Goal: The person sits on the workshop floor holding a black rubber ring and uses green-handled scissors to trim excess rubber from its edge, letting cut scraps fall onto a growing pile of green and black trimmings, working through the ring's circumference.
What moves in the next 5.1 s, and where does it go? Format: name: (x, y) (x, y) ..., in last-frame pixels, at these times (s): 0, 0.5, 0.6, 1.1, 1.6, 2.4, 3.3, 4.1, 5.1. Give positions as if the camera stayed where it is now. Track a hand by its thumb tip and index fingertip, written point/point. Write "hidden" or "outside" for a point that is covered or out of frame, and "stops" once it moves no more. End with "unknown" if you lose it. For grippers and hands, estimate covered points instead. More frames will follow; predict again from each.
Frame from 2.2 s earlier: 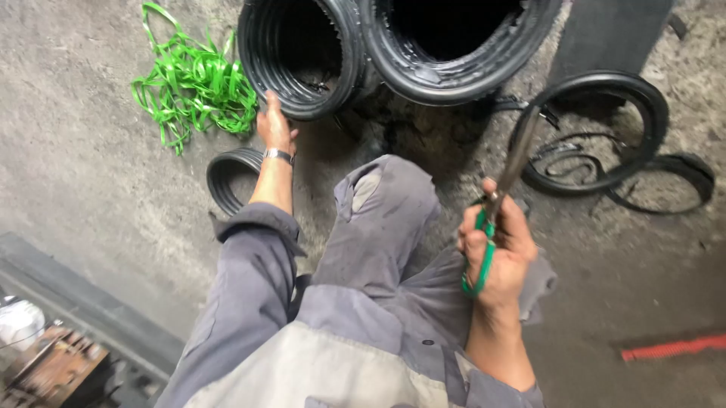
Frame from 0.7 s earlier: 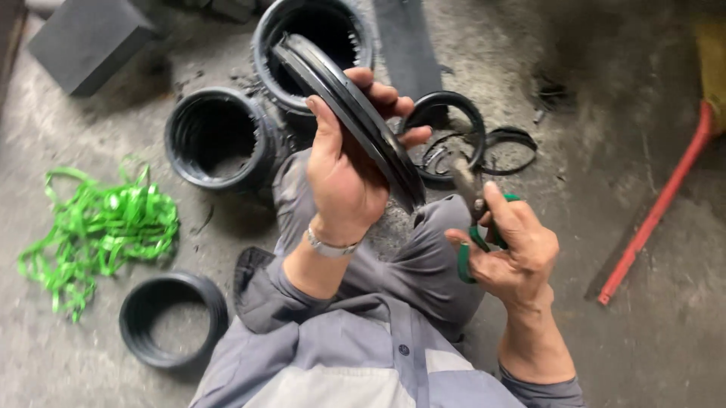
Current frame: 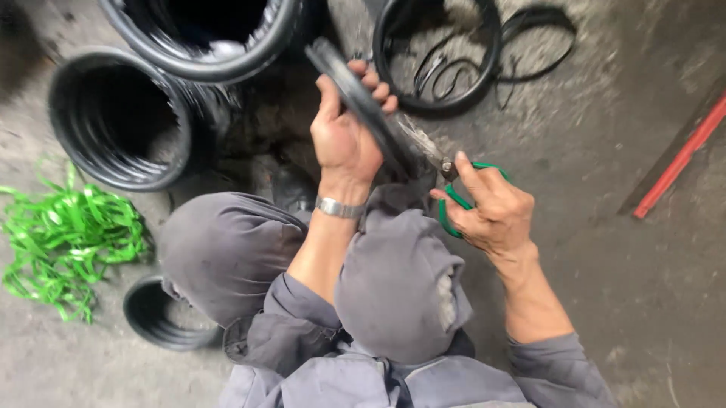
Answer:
green-handled scissors: (449, 171) (444, 165) (447, 168) (444, 169) (443, 168) (465, 144) (456, 164) (457, 166) (452, 173)
black rubber ring: (363, 108) (378, 100) (378, 101) (379, 98) (377, 100) (393, 105) (402, 111) (402, 121) (396, 106)
left hand: (320, 73)/(361, 66) (346, 80)/(383, 73) (348, 78)/(385, 71) (351, 80)/(390, 73) (357, 84)/(396, 77) (381, 99)/(415, 93) (387, 106)/(418, 103) (380, 101)/(419, 100) (367, 85)/(406, 84)
right hand: (437, 195)/(459, 155) (434, 187)/(456, 151) (436, 190)/(458, 155) (433, 191)/(455, 158) (432, 190)/(455, 157) (440, 175)/(474, 136) (440, 191)/(466, 154) (442, 194)/(468, 157) (450, 200)/(462, 169)

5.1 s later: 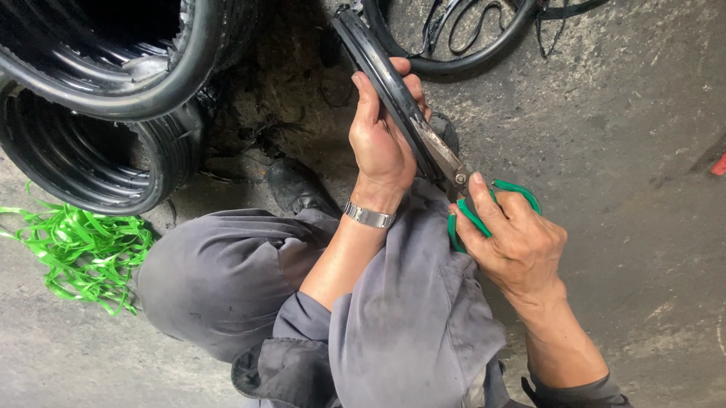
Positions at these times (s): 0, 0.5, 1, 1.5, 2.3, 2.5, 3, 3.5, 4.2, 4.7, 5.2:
green-handled scissors: (461, 179) (461, 178) (458, 174) (455, 169) (467, 175) (462, 169) (463, 160) (465, 177) (478, 164) (469, 169) (499, 146)
black rubber ring: (390, 97) (387, 97) (387, 98) (393, 100) (402, 102) (403, 103) (403, 102) (405, 104) (402, 103) (408, 110) (400, 108)
left hand: (351, 75)/(402, 66) (352, 76)/(403, 67) (358, 79)/(407, 71) (369, 88)/(417, 81) (374, 88)/(420, 78) (379, 93)/(424, 85) (380, 93)/(424, 85) (372, 88)/(419, 78) (375, 94)/(420, 84) (388, 104)/(430, 95) (362, 103)/(414, 100)
right hand: (458, 209)/(472, 177) (459, 208)/(473, 176) (450, 206)/(468, 172) (448, 201)/(466, 166) (460, 206)/(478, 169) (457, 199)/(475, 165) (457, 192)/(477, 157) (459, 207)/(481, 172) (464, 196)/(488, 161) (461, 203)/(482, 167) (479, 177)/(510, 143)

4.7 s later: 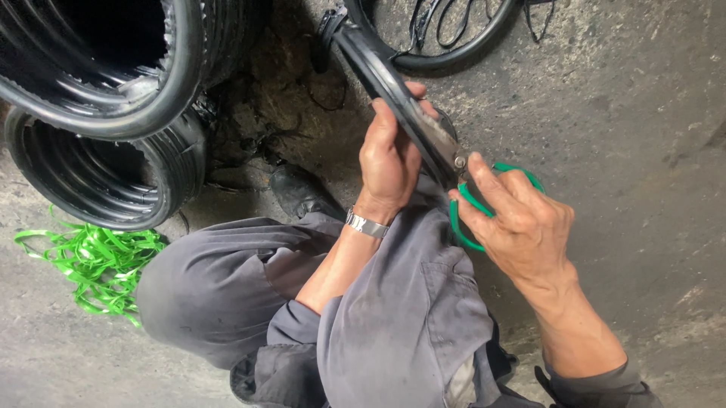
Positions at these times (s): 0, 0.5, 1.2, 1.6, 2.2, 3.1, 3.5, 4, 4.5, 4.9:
green-handled scissors: (459, 162) (490, 136) (475, 154) (446, 179) (442, 164) (444, 163) (444, 158) (441, 149) (452, 178) (448, 170)
black rubber ring: (395, 107) (384, 106) (352, 85) (359, 92) (365, 92) (369, 94) (370, 91) (381, 94) (374, 104) (376, 97)
left hand: (374, 103)/(416, 89) (345, 104)/(398, 97) (321, 108)/(341, 89) (302, 107)/(344, 71) (332, 104)/(368, 72) (352, 106)/(382, 78) (353, 107)/(385, 80) (375, 117)/(403, 95) (336, 98)/(371, 66) (340, 97)/(372, 64)
right hand: (455, 197)/(472, 159) (472, 169)/(500, 133) (464, 185)/(486, 148) (450, 206)/(459, 170) (444, 192)/(453, 156) (442, 194)/(456, 156) (441, 192)/(454, 153) (440, 182)/(452, 142) (449, 204)/(463, 173) (446, 198)/(459, 163)

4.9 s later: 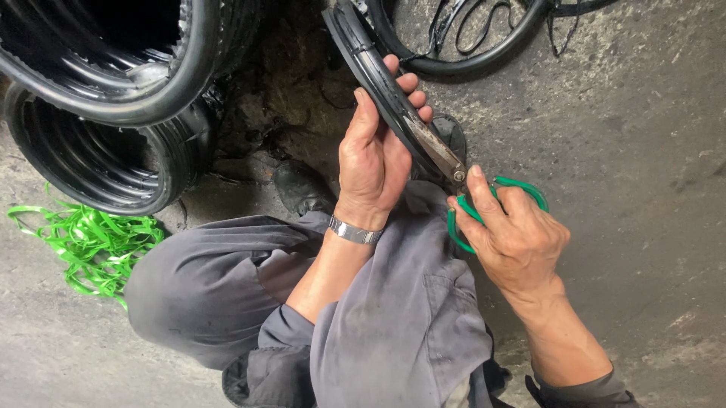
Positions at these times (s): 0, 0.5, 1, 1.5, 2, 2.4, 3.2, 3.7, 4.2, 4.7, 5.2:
green-handled scissors: (458, 176) (459, 174) (458, 166) (470, 178) (467, 172) (463, 168) (492, 151) (463, 181) (463, 173) (480, 138) (441, 177)
black rubber ring: (390, 95) (393, 88) (399, 91) (405, 95) (409, 94) (404, 94) (396, 99) (404, 101) (407, 100) (411, 102) (397, 106)
left hand: (354, 93)/(389, 61) (367, 94)/(401, 64) (387, 106)/(416, 75) (386, 105)/(416, 74) (393, 106)/(420, 77) (397, 107)/(424, 78) (373, 104)/(405, 68) (376, 104)/(412, 78) (387, 107)/(418, 80) (403, 115)/(436, 94) (431, 130)/(424, 105)
right hand: (453, 204)/(470, 170) (451, 204)/(470, 169) (450, 196)/(470, 158) (456, 210)/(483, 172) (456, 204)/(479, 167) (452, 200)/(474, 162) (469, 188)/(504, 146) (456, 209)/(477, 175) (455, 205)/(476, 166) (458, 180)/(489, 140) (466, 201)/(442, 187)

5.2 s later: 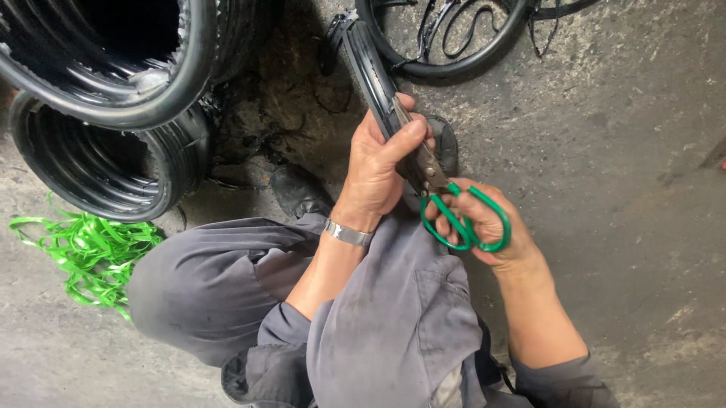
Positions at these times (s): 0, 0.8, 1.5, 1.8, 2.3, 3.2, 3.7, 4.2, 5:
green-handled scissors: (432, 173) (441, 159) (461, 184) (461, 182) (458, 163) (457, 195) (443, 190) (481, 315) outside
black rubber ring: (386, 104) (387, 99) (392, 104) (403, 109) (406, 109) (385, 110) (369, 124) (29, 401) outside
left hand: (420, 126)/(412, 103) (417, 109)/(416, 93) (361, 102)/(414, 89) (377, 112)/(426, 101) (400, 121)/(441, 114) (343, 102)/(387, 82) (334, 114)/(375, 93) outside/(28, 389) outside
right hand: (457, 195)/(434, 184) (448, 200)/(462, 157) (463, 215)/(475, 178) (459, 217)/(473, 179) (458, 199)/(471, 159) (463, 224)/(472, 189) (444, 223)/(456, 186) (446, 328)/(475, 317) outside

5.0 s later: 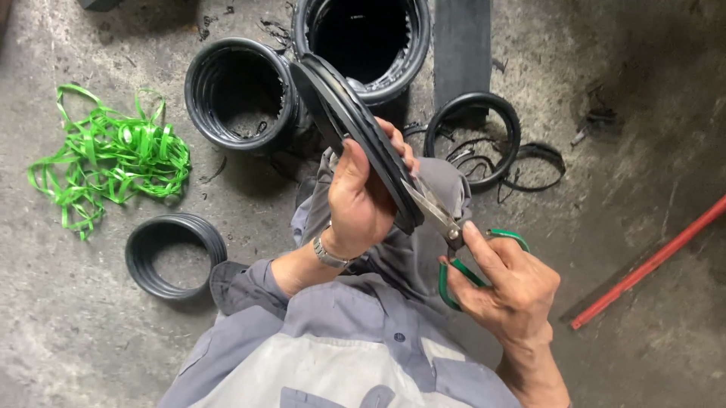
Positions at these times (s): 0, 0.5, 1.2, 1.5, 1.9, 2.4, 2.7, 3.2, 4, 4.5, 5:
green-handled scissors: (453, 235) (449, 242) (454, 246) (454, 247) (456, 246) (457, 243) (458, 241) (467, 242) (473, 264) (476, 258) (474, 253)
black rubber ring: (356, 143) (370, 145) (382, 136) (387, 138) (390, 136) (387, 141) (385, 143) (395, 141) (402, 153) (411, 155) (405, 153)
left hand: (343, 143)/(388, 129) (354, 148)/(400, 135) (372, 150)/(417, 136) (381, 159)/(421, 149) (388, 161)/(426, 149) (393, 169)/(431, 157) (397, 176)/(429, 161) (413, 187)/(442, 171) (372, 143)/(430, 138) (390, 151)/(444, 147) (392, 155)/(446, 149)
right hand: (450, 260)/(465, 223) (446, 270)/(462, 236) (447, 278)/(468, 243) (445, 275)/(468, 242) (447, 274)/(470, 241) (449, 273)/(470, 237) (451, 274)/(472, 237) (459, 276)/(480, 238) (467, 294)/(490, 255) (468, 291)/(491, 252) (465, 286)/(489, 248)

